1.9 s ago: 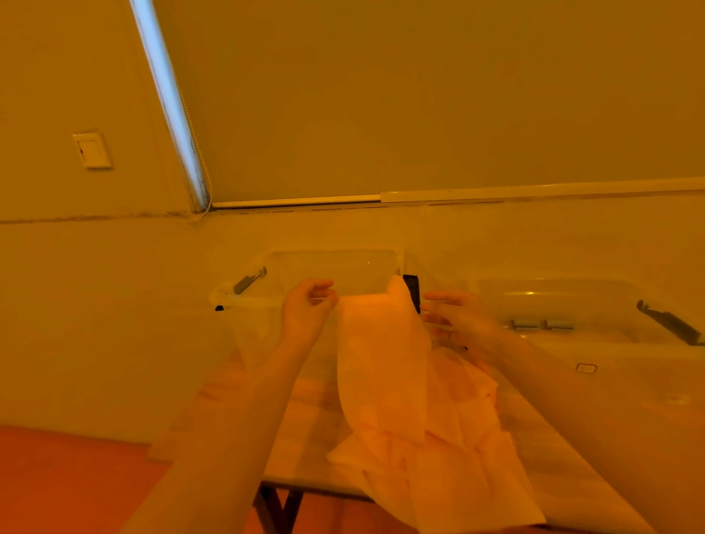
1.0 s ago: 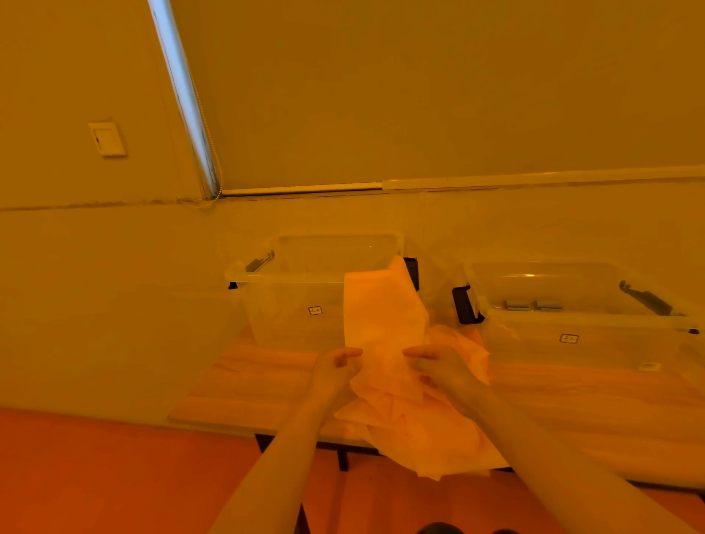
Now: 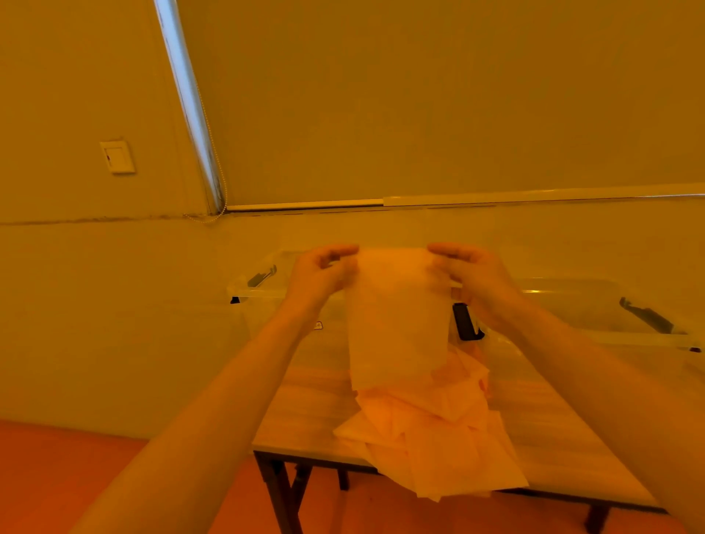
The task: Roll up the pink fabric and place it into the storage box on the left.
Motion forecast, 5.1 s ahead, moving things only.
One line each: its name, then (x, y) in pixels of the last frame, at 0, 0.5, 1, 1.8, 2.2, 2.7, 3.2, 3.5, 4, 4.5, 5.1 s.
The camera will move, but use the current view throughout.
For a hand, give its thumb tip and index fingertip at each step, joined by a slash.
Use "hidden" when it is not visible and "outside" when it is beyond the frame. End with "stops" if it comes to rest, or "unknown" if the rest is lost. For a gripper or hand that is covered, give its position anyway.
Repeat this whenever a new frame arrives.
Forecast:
long pink fabric strip: (413, 369) (408, 368) (398, 365) (400, 375) (407, 386) (396, 386) (393, 386) (387, 386) (389, 383) (399, 387) (403, 387)
left hand: (353, 260)/(356, 244) (351, 255)/(354, 241) (342, 256)/(345, 243) (321, 269)/(320, 262) (320, 317)/(312, 312) (345, 379)/(345, 378) (344, 386)/(344, 394) (342, 390)/(343, 395) (337, 391)/(328, 393) (345, 421)/(352, 415) (366, 442)/(361, 419)
right hand: (435, 260)/(428, 244) (427, 259)/(418, 245) (410, 259)/(410, 243) (406, 279)/(403, 266) (422, 307)/(418, 305) (411, 371)/(410, 358) (414, 377)/(420, 369) (404, 381)/(411, 368) (410, 395)/(409, 390) (430, 417)/(423, 409) (432, 434)/(431, 422)

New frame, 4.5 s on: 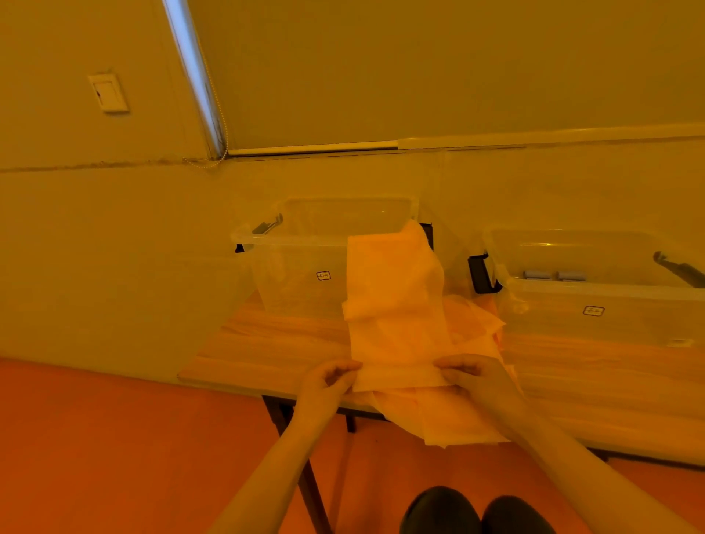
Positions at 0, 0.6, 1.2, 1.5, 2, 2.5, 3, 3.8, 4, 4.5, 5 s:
left hand: (352, 370)/(360, 364) (374, 390)/(369, 368) (368, 395)/(364, 375) (363, 386)/(365, 386) (357, 385)/(357, 390) (357, 389)/(361, 382) (358, 392)/(353, 391) (358, 365)/(358, 364) (352, 366)/(350, 368) (358, 376)/(359, 362) (354, 364)/(358, 370)
right hand: (441, 368)/(434, 360) (442, 384)/(442, 373) (441, 387)/(438, 372) (444, 380)/(440, 375) (442, 375)/(443, 374) (443, 380)/(441, 376) (440, 380)/(449, 377) (439, 363)/(442, 360) (440, 365)/(446, 362) (438, 374)/(437, 357) (441, 365)/(438, 364)

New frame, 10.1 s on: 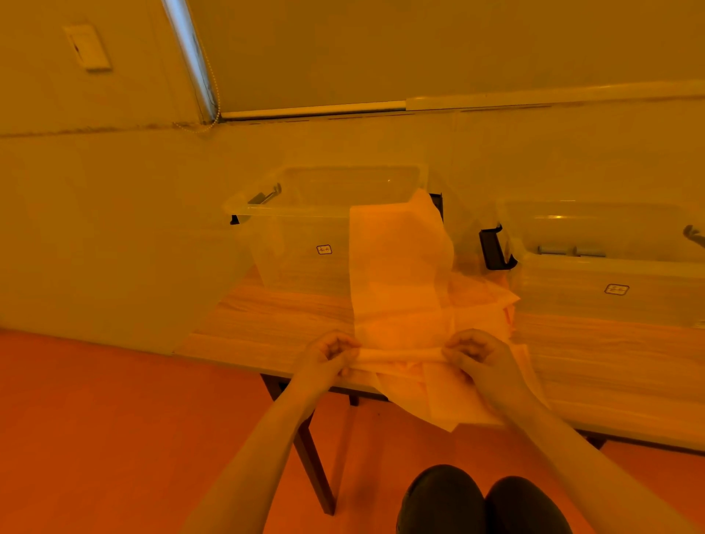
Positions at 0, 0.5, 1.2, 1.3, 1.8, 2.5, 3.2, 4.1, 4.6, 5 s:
left hand: (355, 349)/(360, 348) (365, 355)/(365, 347) (357, 348)/(359, 348) (357, 350)/(363, 349) (366, 356)/(365, 352) (364, 356)/(366, 352) (360, 350)/(362, 351) (363, 353)/(364, 351) (369, 358)/(369, 353) (369, 354)/(367, 356)

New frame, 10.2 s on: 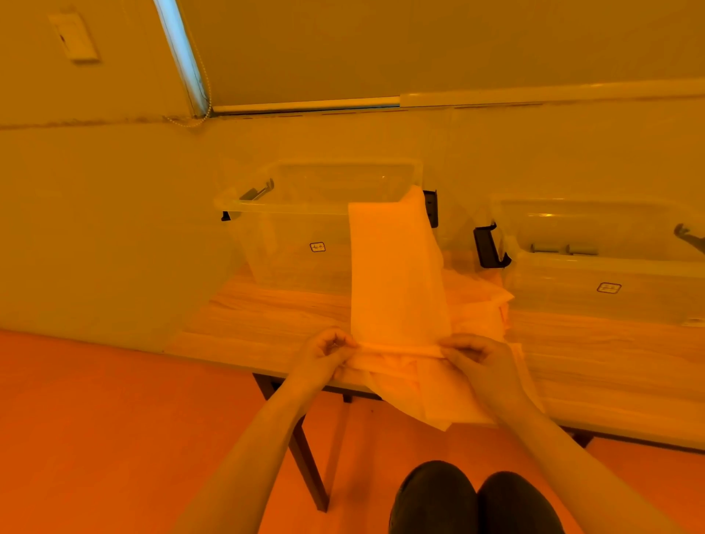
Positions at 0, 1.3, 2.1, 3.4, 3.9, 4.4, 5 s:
left hand: (352, 347)/(355, 347) (363, 344)/(367, 343) (367, 346)/(370, 348) (369, 349)/(368, 350) stops

